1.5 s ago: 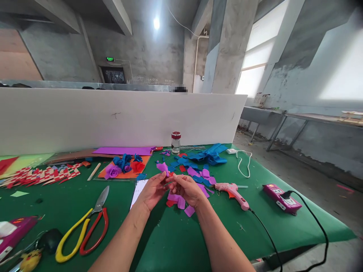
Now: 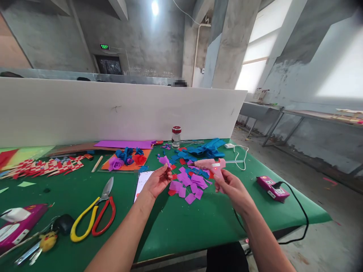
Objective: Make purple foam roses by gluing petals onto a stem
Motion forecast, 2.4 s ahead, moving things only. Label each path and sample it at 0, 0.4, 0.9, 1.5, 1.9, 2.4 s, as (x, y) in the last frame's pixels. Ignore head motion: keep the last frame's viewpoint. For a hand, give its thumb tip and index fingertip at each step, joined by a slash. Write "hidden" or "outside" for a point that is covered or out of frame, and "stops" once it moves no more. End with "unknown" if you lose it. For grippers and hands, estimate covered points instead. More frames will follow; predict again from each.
pink hot glue gun: (214, 166) (196, 167) (192, 168) (192, 168) (191, 169) (194, 168)
right hand: (214, 175)/(212, 174) (194, 176)/(193, 169) (192, 177)/(190, 169) (191, 177)/(189, 168) (191, 177)/(188, 168) (193, 177)/(191, 170)

